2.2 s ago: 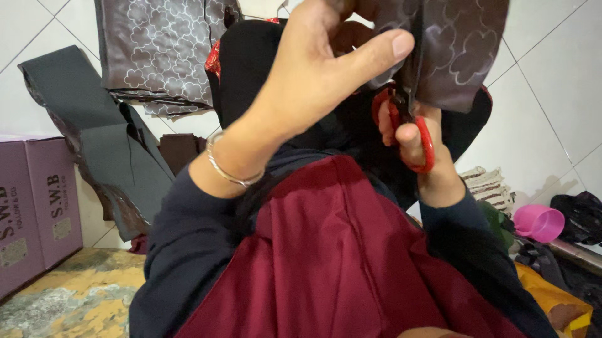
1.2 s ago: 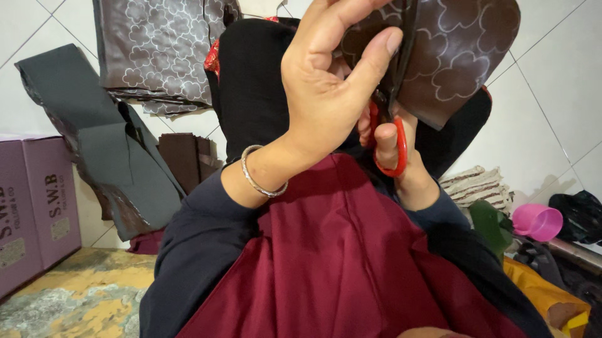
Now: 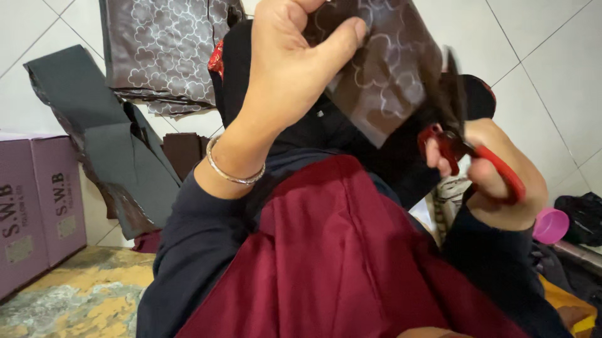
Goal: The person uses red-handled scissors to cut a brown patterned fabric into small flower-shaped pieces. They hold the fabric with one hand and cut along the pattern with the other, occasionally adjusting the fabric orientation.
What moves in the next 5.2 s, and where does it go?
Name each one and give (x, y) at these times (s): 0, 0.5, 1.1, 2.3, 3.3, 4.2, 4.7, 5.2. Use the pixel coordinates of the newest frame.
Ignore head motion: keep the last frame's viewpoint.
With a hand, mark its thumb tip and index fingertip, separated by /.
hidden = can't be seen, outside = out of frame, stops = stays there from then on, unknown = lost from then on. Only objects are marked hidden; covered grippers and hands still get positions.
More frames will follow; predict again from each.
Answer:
red-handled scissors: (456, 141) (434, 127) (430, 122) (429, 120) (431, 125) (437, 130) (446, 136) (447, 140)
brown flower-patterned fabric sheet: (386, 64) (395, 61) (402, 59) (427, 37) (434, 44) (458, 46) (467, 63) (462, 74)
small brown flower-shaped fabric piece: hidden hidden hidden hidden (384, 47) (385, 59) (383, 68) (382, 69)
left hand: (362, 21)/(359, 4) (379, 34)/(386, 1) (383, 37)/(384, 4) (402, 44)/outside (399, 42)/(404, 2) (403, 58)/(412, 15) (403, 74)/(420, 29) (400, 74)/(421, 35)
right hand: (481, 153)/(431, 138) (468, 153)/(430, 165) (460, 145)/(419, 160) (460, 154)/(412, 150) (463, 158)/(414, 161) (457, 161)/(431, 158) (462, 171)/(432, 93) (456, 174)/(428, 112)

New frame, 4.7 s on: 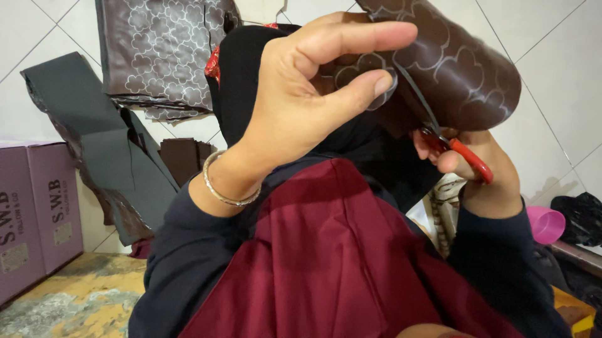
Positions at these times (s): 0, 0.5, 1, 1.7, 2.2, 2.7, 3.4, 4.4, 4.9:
red-handled scissors: (435, 136) (436, 141) (434, 143) (433, 139) (424, 140) (419, 140) (424, 138) (426, 124) (438, 118)
brown flower-patterned fabric sheet: (445, 70) (441, 80) (441, 82) (448, 77) (445, 80) (448, 80) (453, 82) (459, 70) (472, 44)
small brown flower-shaped fabric piece: (367, 77) (366, 78) (367, 79) (371, 72) (374, 75) (377, 74) (375, 77) (375, 69) (385, 59)
left hand: (386, 82)/(400, 40) (384, 82)/(400, 46) (386, 84)/(405, 46) (393, 75)/(413, 38) (390, 79)/(419, 36) (393, 78)/(419, 29) (387, 80)/(425, 31) (387, 76)/(422, 17) (398, 66)/outside
right hand: (451, 170)/(421, 94) (446, 174)/(418, 114) (451, 182)/(420, 93) (445, 173)/(415, 140) (444, 171)/(416, 169) (432, 172)/(407, 168) (442, 169)/(416, 167) (445, 149)/(424, 157) (465, 144)/(440, 158)

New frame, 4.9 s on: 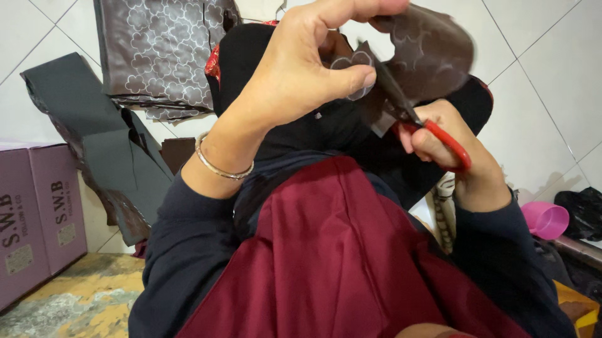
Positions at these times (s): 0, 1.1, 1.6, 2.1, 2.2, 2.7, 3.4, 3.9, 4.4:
red-handled scissors: (409, 115) (514, 54) (511, 59) (488, 73) (476, 72) (487, 78) (410, 111) (415, 110) (416, 110)
brown flower-patterned fabric sheet: (423, 56) hidden hidden hidden outside outside hidden hidden hidden
small brown flower-shaped fabric piece: (354, 71) (426, 74) (427, 62) (407, 70) (397, 71) (402, 85) (403, 49) (404, 58) (403, 58)
left hand: (364, 76)/(388, 15) (407, 81)/(418, 57) (403, 65)/(412, 58) (401, 65)/(402, 57) (399, 74)/(399, 63) (400, 92)/(398, 82) (404, 64)/(403, 44) (410, 71)/(410, 49) (414, 68)/(408, 59)
right hand: (428, 136)/(416, 149) (446, 62)/(470, 53) (441, 75)/(459, 73) (421, 85)/(444, 79) (413, 87)/(434, 81) (427, 93)/(446, 87) (406, 144)/(383, 111) (412, 144)/(384, 113) (413, 145)/(386, 127)

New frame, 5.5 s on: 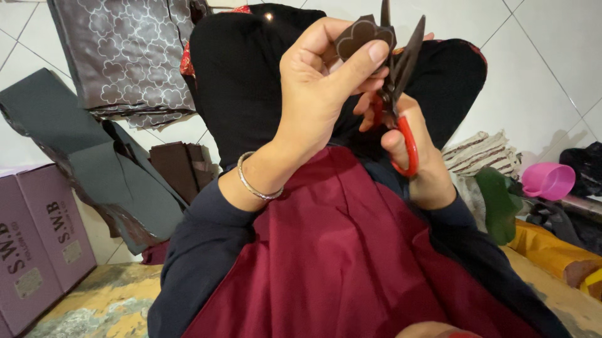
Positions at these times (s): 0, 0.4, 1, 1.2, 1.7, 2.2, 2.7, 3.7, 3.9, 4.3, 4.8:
red-handled scissors: (390, 99) (390, 95) (390, 96) (390, 97) (389, 99) (396, 105) (390, 105) (416, 81) (459, 60) (469, 50) (407, 88)
small brown flower-shaped fabric piece: (365, 43) (366, 45) (368, 48) (369, 50) (367, 48) (358, 35) (357, 36) (360, 31) (373, 55) (371, 58) (373, 44)
left hand: (376, 50)/(372, 39) (378, 51)/(371, 50) (381, 55)/(373, 55) (381, 57)/(374, 56) (380, 57)/(376, 51) (372, 50)/(363, 35) (371, 50)/(361, 35) (356, 39)/(373, 22) (359, 53)/(386, 17) (387, 61)/(397, 35) (381, 49)/(376, 20)
right hand: (396, 139)/(367, 98) (394, 141)/(368, 113) (393, 138)/(367, 114) (394, 139)/(367, 115) (398, 138)/(365, 126) (398, 139)/(380, 123) (387, 139)/(374, 130) (410, 116)/(385, 103) (409, 84)/(404, 69) (404, 81)/(410, 63) (414, 131)/(377, 82)

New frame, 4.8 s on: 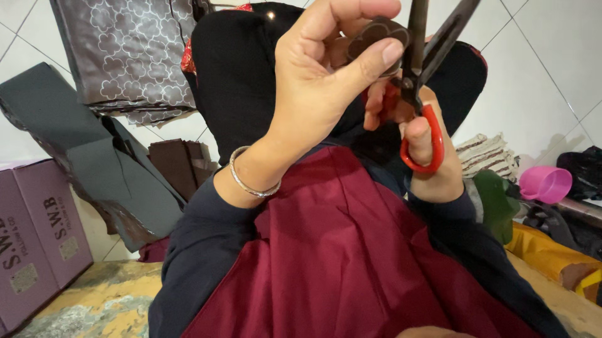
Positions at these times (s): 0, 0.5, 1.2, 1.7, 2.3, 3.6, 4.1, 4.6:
red-handled scissors: (411, 89) (401, 92) (402, 93) (404, 97) (402, 99) (494, 34) outside (457, 24)
small brown flower-shaped fabric piece: (378, 44) (379, 50) (378, 50) (375, 53) (373, 53) (420, 5) outside outside
left hand: (387, 49)/(382, 20) (392, 50)/(384, 24) (391, 52)/(384, 26) (389, 55)/(379, 30) (387, 55)/(377, 27) outside outside outside
right hand: (417, 131)/(380, 83) (409, 134)/(376, 89) (421, 131)/(391, 128) (423, 134)/(391, 125) (422, 140)/(386, 112) (460, 2)/outside outside unknown

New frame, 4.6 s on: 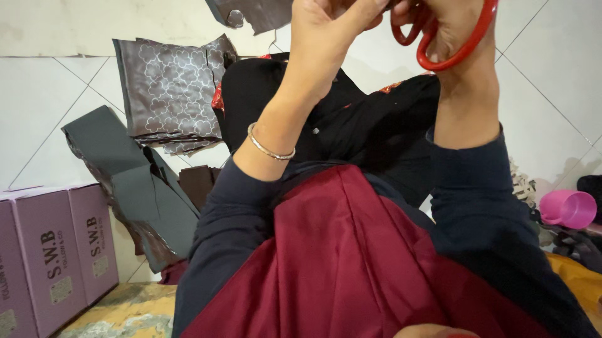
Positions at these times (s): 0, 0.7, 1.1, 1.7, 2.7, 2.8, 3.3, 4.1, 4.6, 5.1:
red-handled scissors: (435, 56) (401, 87) (401, 98) (405, 101) (413, 109) (413, 108) (416, 107) (415, 106) (430, 88) (406, 96)
small brown flower-shaped fabric piece: (390, 3) (346, 10) (356, 19) (360, 21) (360, 26) (360, 27) (363, 27) (363, 27) (356, 31) (377, 45)
left hand: outside/(374, 2) (348, 15)/(344, 10) (358, 32)/(349, 15) (360, 33)/(353, 19) (363, 38)/(354, 24) (362, 40)/(354, 25) (363, 41)/(354, 26) (363, 39)/(355, 25) (364, 41)/(354, 18) (376, 48)/(369, 35)

